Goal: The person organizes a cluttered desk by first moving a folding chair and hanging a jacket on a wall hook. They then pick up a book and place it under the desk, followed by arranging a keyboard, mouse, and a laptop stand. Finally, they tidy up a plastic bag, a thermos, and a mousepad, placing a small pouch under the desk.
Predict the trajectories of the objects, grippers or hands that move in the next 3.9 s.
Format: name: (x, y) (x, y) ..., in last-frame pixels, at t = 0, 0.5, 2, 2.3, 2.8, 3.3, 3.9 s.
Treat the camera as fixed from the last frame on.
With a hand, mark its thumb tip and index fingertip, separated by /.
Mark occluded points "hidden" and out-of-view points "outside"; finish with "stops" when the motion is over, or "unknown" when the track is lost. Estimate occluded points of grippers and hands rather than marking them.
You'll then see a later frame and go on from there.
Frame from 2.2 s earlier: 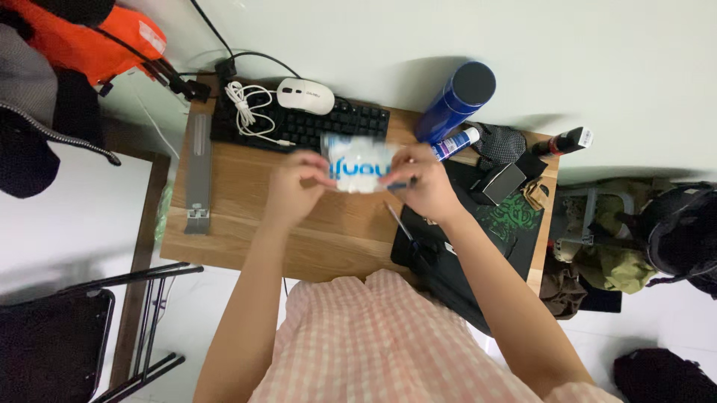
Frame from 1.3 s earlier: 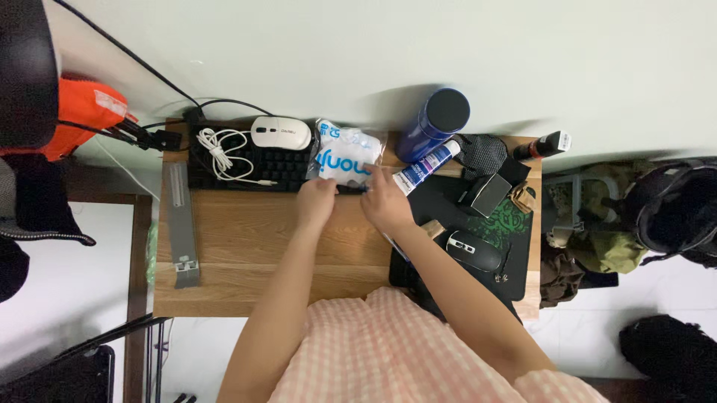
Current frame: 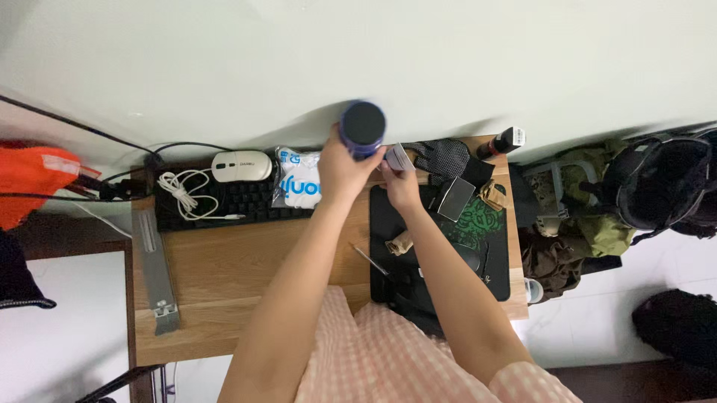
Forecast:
blue and white tube: (397, 159) (386, 149) (390, 146) stops
black dotted glove: (447, 159) (447, 159) (447, 159) (445, 148) (456, 152) (440, 152) (463, 152)
left hand: (385, 150)/(354, 125) (374, 150)/(331, 127) (368, 164)/(322, 136) (365, 180)/(314, 165) (407, 222)/(388, 199) (392, 219)/(384, 209) (387, 218)/(387, 211)
right hand: (381, 165)/(386, 150) (376, 161)/(384, 140) (387, 171)/(408, 152) (410, 158)/(419, 163) (420, 157)/(433, 157) (437, 159)/(441, 151) (439, 156)/(439, 156)

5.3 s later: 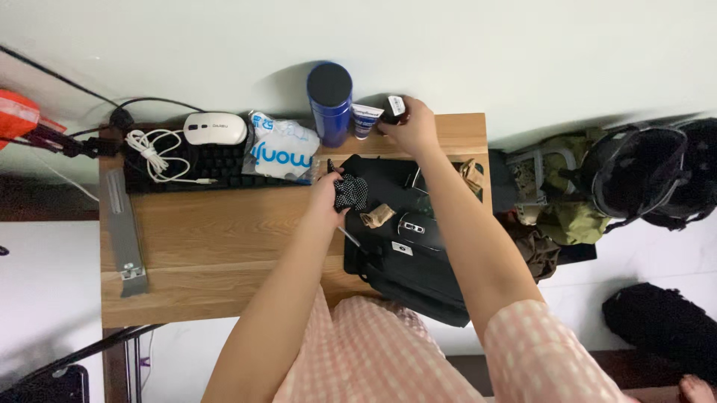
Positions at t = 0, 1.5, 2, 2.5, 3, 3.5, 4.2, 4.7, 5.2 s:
black dotted glove: (351, 189) (369, 180) (353, 192) (339, 185) (355, 201) (361, 188) (334, 212) (301, 215) (275, 219)
tan strap bundle: (470, 176) hidden (463, 157) (457, 143) (451, 130) (452, 115) stops
rolled tan strap: (378, 215) (378, 215) (378, 215) (372, 212) (451, 133) (448, 124) stops
black zip pouch: (412, 282) (412, 282) (412, 282) (412, 282) (412, 282) (412, 282) (412, 282) (414, 276) (399, 254)
left hand: (339, 176)/(341, 169) (360, 165)/(364, 168) (343, 177)/(344, 176) (343, 193)/(330, 178) (351, 187)/(338, 175) (355, 172)/(348, 161) (332, 195)/(327, 185) (302, 216)/(274, 194) (358, 227)/(351, 210)
right hand: (382, 127)/(394, 105) (451, 146)/(467, 123) (452, 166)/(456, 161) (372, 224)/(374, 206) (450, 144)/(459, 126) (441, 145)/(447, 114) (449, 152)/(467, 114) (413, 306)/(411, 248) (406, 259)/(412, 229)

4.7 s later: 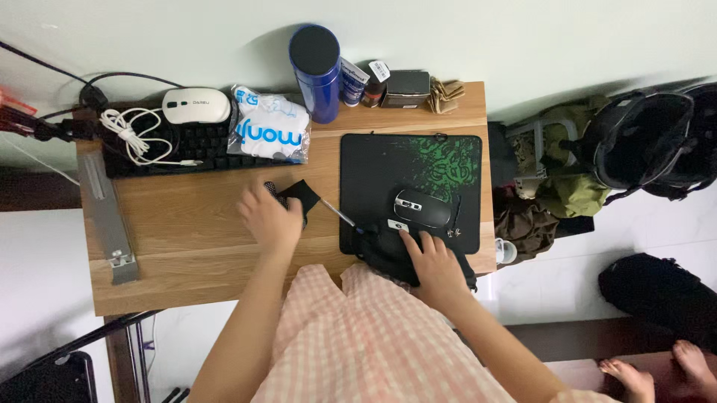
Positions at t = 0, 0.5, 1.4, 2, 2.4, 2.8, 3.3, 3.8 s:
black dotted glove: (291, 199) (264, 205) stops
black zip pouch: (409, 259) (392, 238) (189, 400) (245, 347) (263, 250) (252, 211) (228, 136) (232, 119)
slim pen: (341, 215) (341, 215) (357, 176) (276, 312) (283, 219) (273, 187) hidden hidden
left hand: (293, 201)/(262, 179) (350, 210)/(343, 193) (190, 361)/(231, 321) (261, 316)/(285, 293) (268, 239)/(276, 229) (267, 195)/(272, 194) (235, 129)/(249, 126) (235, 114)/(244, 111)
right hand: (410, 288)/(406, 230) (401, 241)/(406, 210) (360, 197)/(373, 188) (289, 346)/(294, 319) (299, 241)/(300, 225) (286, 205)/(291, 191) (260, 124)/(259, 99) (263, 91)/(271, 75)

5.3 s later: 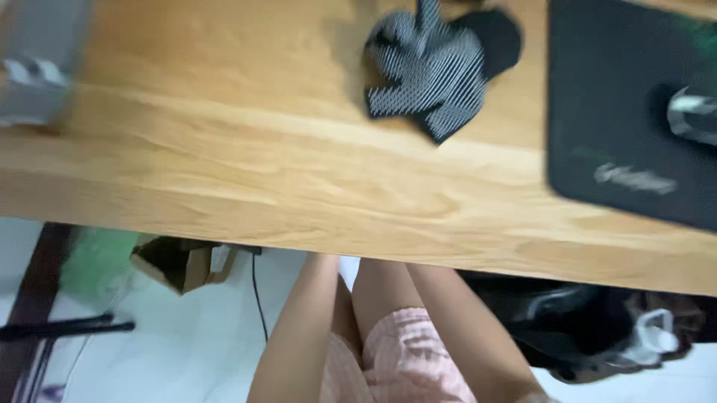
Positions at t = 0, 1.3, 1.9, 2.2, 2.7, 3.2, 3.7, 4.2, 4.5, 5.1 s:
black dotted glove: (440, 67) (440, 67) (440, 67) (440, 67) (440, 67) (440, 67) (440, 67) (440, 67) (351, 216) (410, 224)
black wireless mouse: (689, 114) (689, 114) (689, 114) (689, 114) (660, 269) (642, 261) (605, 224) (585, 197) (596, 203) (619, 235)
black and green mousepad: (633, 106) (633, 106) (593, 234) (615, 229) (685, 225) (593, 234) (613, 226) (584, 202) (591, 206) (584, 206)
small silver metal trinket: hidden hidden outside (709, 224) (705, 108) hidden hidden hidden hidden hidden
left hand: (364, 191)/(370, 187) (491, 239)/(451, 219) (492, 226)/(473, 235) (509, 227)/(481, 213) (705, 311)/(693, 216) (507, 213)/(467, 200) (491, 187)/(477, 203) (474, 174)/(454, 173) (463, 199)/(430, 139) (481, 194)/(431, 185)
right hand: (365, 214)/(366, 202) (710, 335)/outside (681, 312)/(685, 304) (697, 228)/(694, 223) (708, 110)/(707, 108) (688, 303)/(704, 229) (621, 259)/(666, 205) (592, 229)/(639, 176) (594, 232)/(644, 195) (668, 238)/(686, 205)

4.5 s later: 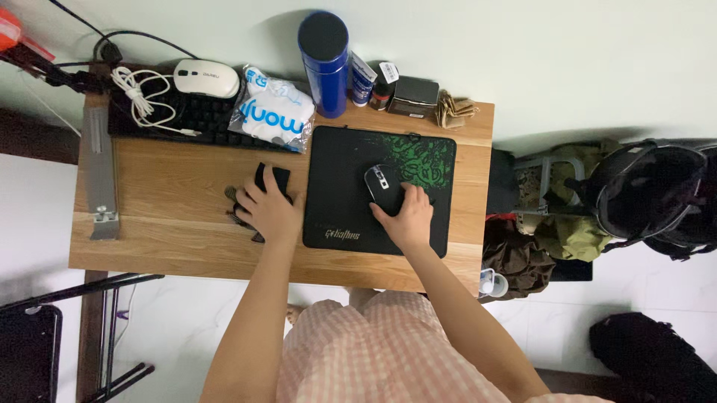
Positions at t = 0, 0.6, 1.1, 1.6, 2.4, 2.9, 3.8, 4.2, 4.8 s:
black dotted glove: (260, 199) (293, 203) (326, 204) (346, 191) (378, 179) (439, 171) (458, 141) stops
black wireless mouse: (384, 188) (374, 210) (374, 210) (374, 210) hidden hidden (397, 132) (394, 127) (394, 127)
small black clip: (413, 137) (413, 137) (413, 137) (425, 135) (474, 117) stops
left hand: (295, 194)/(267, 168) (294, 195)/(280, 188) (321, 189)/(312, 180) (345, 168)/(327, 160) (370, 171)/(381, 156) (393, 209)/(386, 175) (399, 153)/(393, 115) (380, 183)/(365, 148) (371, 179)/(361, 148)
right hand: (375, 206)/(404, 184) (402, 209)/(414, 191) (430, 197)/(429, 194) (427, 140)/(427, 135) (423, 162)/(426, 149) (448, 165)/(442, 159) (428, 191)/(435, 185) (390, 183)/(397, 154) (384, 182)/(390, 153)

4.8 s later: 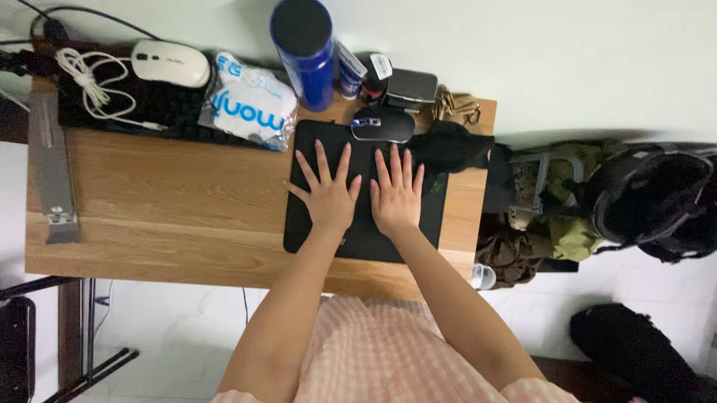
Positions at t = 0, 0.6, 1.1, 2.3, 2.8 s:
left hand: (358, 177)/(347, 144) (372, 220)/(362, 187) (405, 258)/(394, 224) (474, 287)/(464, 277) (504, 283)/(497, 271)
right hand: (373, 181)/(379, 150) (402, 208)/(405, 186) (447, 276)/(439, 251) (584, 244)/(566, 229) (481, 171)/(480, 175)

